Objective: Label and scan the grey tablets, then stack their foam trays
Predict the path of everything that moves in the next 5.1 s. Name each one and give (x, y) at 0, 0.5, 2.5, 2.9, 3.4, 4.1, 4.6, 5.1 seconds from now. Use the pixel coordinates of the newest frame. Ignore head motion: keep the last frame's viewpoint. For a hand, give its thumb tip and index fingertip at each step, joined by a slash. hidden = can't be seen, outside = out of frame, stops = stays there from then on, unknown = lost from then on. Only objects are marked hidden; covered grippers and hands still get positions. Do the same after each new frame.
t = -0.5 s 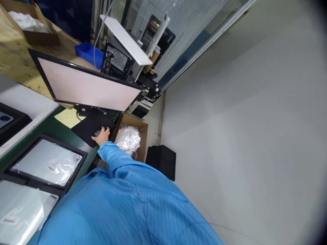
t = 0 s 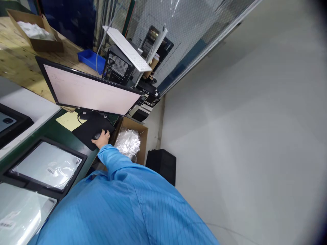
grey tablet: (18, 216) (18, 216) (18, 216) (18, 216) (18, 216) (16, 224) (22, 224) outside
clear plastic bag: (21, 216) (18, 215) hidden outside hidden hidden hidden hidden
small white barcode label: (6, 224) (6, 224) (12, 231) (10, 232) (9, 221) (36, 199) (34, 202) hidden
black computer mouse: (98, 135) (98, 136) (100, 144) stops
right hand: (92, 141)/(102, 130) (92, 141)/(102, 130) (26, 220)/(29, 222) (25, 222)/(27, 224) (24, 212)/(26, 214) (45, 193)/(51, 194) (46, 195)/(50, 194) (27, 214)/(28, 215)

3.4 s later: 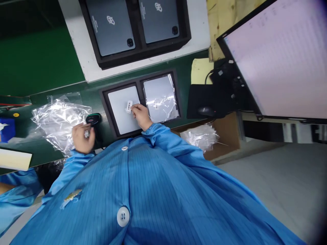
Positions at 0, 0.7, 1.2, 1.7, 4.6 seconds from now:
small white barcode label: (129, 106) (150, 109) (146, 109) hidden hidden
left hand: (96, 129)/(94, 128) (139, 114)/(139, 111) (138, 117)/(138, 112) (131, 113)/(132, 110) unknown
right hand: (131, 108)/(131, 110) (150, 109)/(149, 112) (148, 111)/(148, 112) (131, 110)/(133, 112) (157, 104)/(158, 105)

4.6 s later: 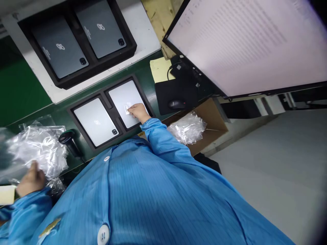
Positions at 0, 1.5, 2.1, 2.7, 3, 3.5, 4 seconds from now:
grey tablet: (128, 103) (128, 103) (126, 108) (125, 112) (119, 108) (126, 106) (130, 105)
small white barcode label: (127, 110) (127, 108) (150, 111) (143, 113) (132, 113) hidden hidden
right hand: (128, 111)/(129, 112) (128, 110)/(129, 111) (152, 112)/(151, 114) (145, 113)/(145, 116) (136, 114)/(136, 115) (147, 116)/(149, 110) (149, 108)/(150, 107)

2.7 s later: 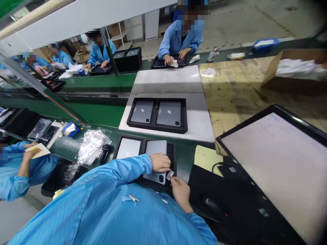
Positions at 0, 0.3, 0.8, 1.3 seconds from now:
grey tablet: (155, 161) (152, 154) (159, 158) (162, 159)
small white barcode label: (170, 175) (160, 167) hidden hidden
left hand: (171, 171)/(167, 169) (155, 165)/(156, 165) (149, 169)/(154, 163) (120, 158)/(116, 161)
right hand: (170, 177)/(169, 179) (163, 171)/(162, 172) (172, 182)/(179, 180) (178, 176)/(180, 177)

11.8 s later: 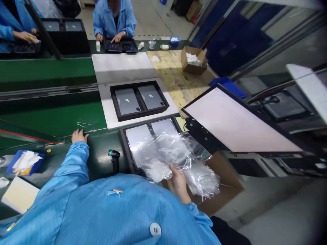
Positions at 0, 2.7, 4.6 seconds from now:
bunch of clear plastic bags: (174, 158) (227, 186) (236, 186)
left hand: (87, 136)/(84, 133) (150, 192)/(149, 192) unknown
right hand: (169, 165)/(169, 162) (201, 178)/(202, 179) (168, 165)/(167, 165)

